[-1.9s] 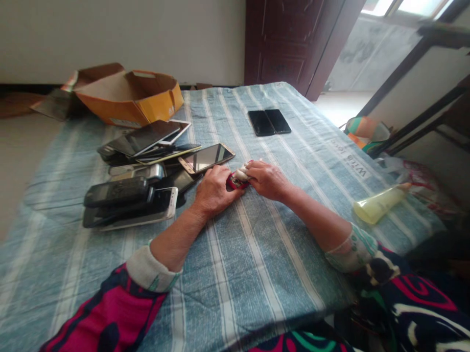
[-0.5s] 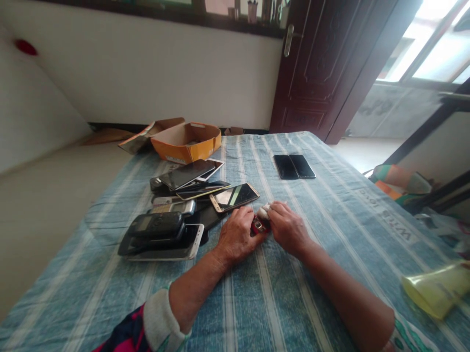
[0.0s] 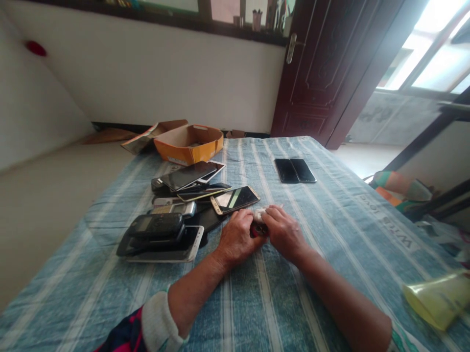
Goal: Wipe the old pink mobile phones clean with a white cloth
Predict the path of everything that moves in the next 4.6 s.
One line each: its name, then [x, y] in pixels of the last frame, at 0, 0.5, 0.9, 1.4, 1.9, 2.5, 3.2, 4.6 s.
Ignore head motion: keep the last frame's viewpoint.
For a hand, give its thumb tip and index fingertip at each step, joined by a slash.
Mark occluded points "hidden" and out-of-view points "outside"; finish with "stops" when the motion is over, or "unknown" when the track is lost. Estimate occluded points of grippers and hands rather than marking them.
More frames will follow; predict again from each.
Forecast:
small white cloth: [259, 216] [270, 210] [274, 217] [267, 225] [278, 219] [276, 215] [279, 210] [270, 220]
left hand: [264, 236]/[260, 224] [266, 237]/[260, 227] [265, 237]/[260, 227] [265, 234]/[260, 228] [266, 238]/[260, 227] [262, 234]/[258, 228] [258, 235]/[261, 219] [264, 230]/[266, 217]
right hand: [265, 221]/[259, 222] [279, 215]/[273, 217] [281, 225]/[275, 225] [272, 233]/[268, 238] [286, 223]/[280, 226] [284, 219]/[279, 224] [287, 216]/[280, 218] [280, 227]/[270, 228]

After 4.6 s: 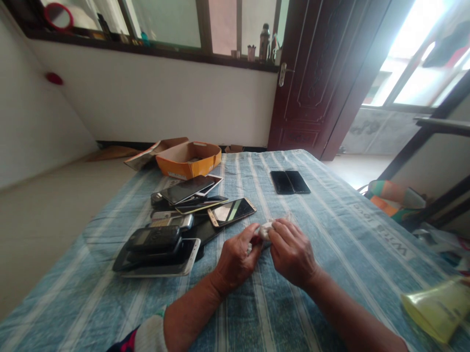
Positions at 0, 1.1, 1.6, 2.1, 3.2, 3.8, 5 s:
small white cloth: [266, 231] [279, 224] [269, 233] [269, 236] [286, 221] [285, 219] [282, 219]
right hand: [275, 238]/[267, 239] [288, 229]/[283, 234] [277, 237]/[272, 243] [275, 237]/[273, 247] [293, 225]/[289, 231] [295, 225]/[288, 228] [293, 227]/[284, 225]

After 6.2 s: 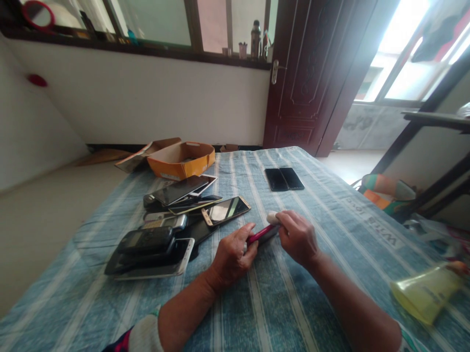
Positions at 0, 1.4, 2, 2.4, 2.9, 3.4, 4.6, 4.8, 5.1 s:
pink mobile phone: [263, 235] [264, 231] [258, 240] [260, 237] [257, 240] [257, 241] [262, 235] [258, 243] [261, 235]
small white cloth: [272, 219] [252, 235] [256, 233] [267, 224] [255, 233] [257, 235] [250, 242] [257, 237] [273, 223]
right hand: [284, 223]/[273, 221] [258, 242]/[254, 245] [263, 237]/[259, 243] [272, 225]/[268, 230] [261, 239]/[256, 244] [263, 237]/[258, 243] [257, 247]/[250, 250] [263, 237]/[259, 245] [279, 224]/[275, 232]

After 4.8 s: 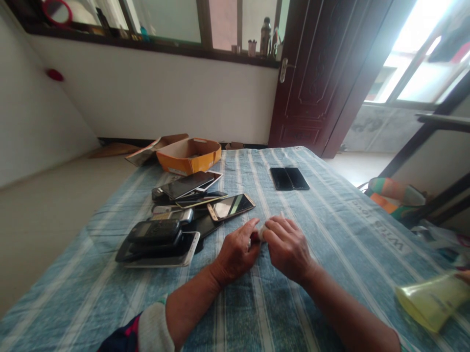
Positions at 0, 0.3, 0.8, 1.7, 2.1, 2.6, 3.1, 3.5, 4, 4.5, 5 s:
pink mobile phone: [261, 240] [265, 232] [268, 228] [277, 220] [268, 217] [247, 238] [249, 233] [250, 231] [242, 235] [241, 232] [244, 219]
small white cloth: [261, 234] [277, 221] [286, 216] [283, 214] [278, 209] [246, 225] [254, 219] [258, 221] [240, 216] [245, 213] [251, 205]
left hand: [256, 240]/[259, 220] [257, 240]/[260, 221] [260, 236]/[261, 221] [275, 218]/[276, 225] [267, 218]/[272, 218] [249, 230]/[251, 235] [250, 232]/[251, 237] [249, 232]/[251, 234] [239, 227]/[237, 235] [238, 224]/[241, 230] [240, 219]/[244, 218]
right hand: [267, 234]/[263, 241] [284, 222]/[278, 230] [290, 220]/[285, 221] [289, 219]/[283, 218] [287, 217]/[279, 210] [255, 225]/[248, 237] [264, 221]/[253, 230] [267, 218]/[259, 227] [253, 222]/[239, 226] [258, 222]/[246, 222] [262, 215]/[251, 205]

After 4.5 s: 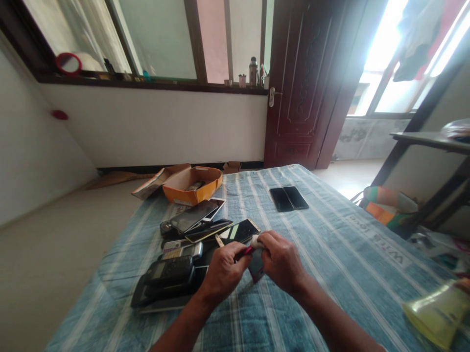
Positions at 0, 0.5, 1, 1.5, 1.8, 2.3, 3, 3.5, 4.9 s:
pink mobile phone: [254, 262] [256, 248] [254, 251] [252, 249] [251, 252] [253, 249] [254, 250] stops
small white cloth: [256, 242] [261, 233] [255, 239] [258, 236] [255, 240] [258, 238] [260, 239] [263, 243] [267, 242]
left hand: [251, 254]/[254, 260] [252, 248]/[255, 247] [253, 250]/[256, 253] stops
right hand: [269, 250]/[259, 251] [272, 242]/[261, 233] [268, 247]/[256, 245] [269, 245]/[257, 240] [267, 248]/[254, 245] [269, 248]/[258, 248] [270, 247]/[260, 248] [270, 248]/[263, 252] [272, 242]/[267, 247]

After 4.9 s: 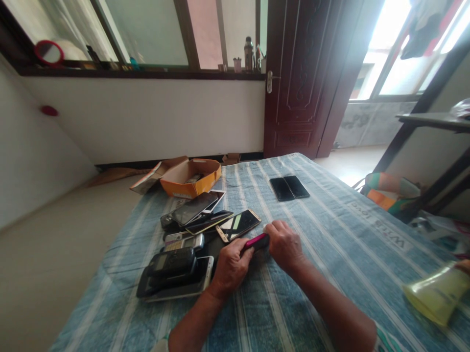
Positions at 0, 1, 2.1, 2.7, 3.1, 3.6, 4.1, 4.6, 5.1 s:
small white cloth: [267, 232] [269, 232] [255, 238] [264, 238] [267, 234] [270, 229] stops
left hand: [251, 247]/[256, 243] [251, 252]/[257, 251] [252, 247]/[254, 256] [254, 248]/[258, 250] stops
right hand: [272, 232]/[267, 236] [274, 229]/[269, 238] [259, 243]/[256, 253] [267, 239]/[264, 248] [258, 244]/[257, 254] [274, 232]/[270, 240] [268, 237]/[266, 246] [263, 240]/[261, 250] [276, 230]/[269, 233]

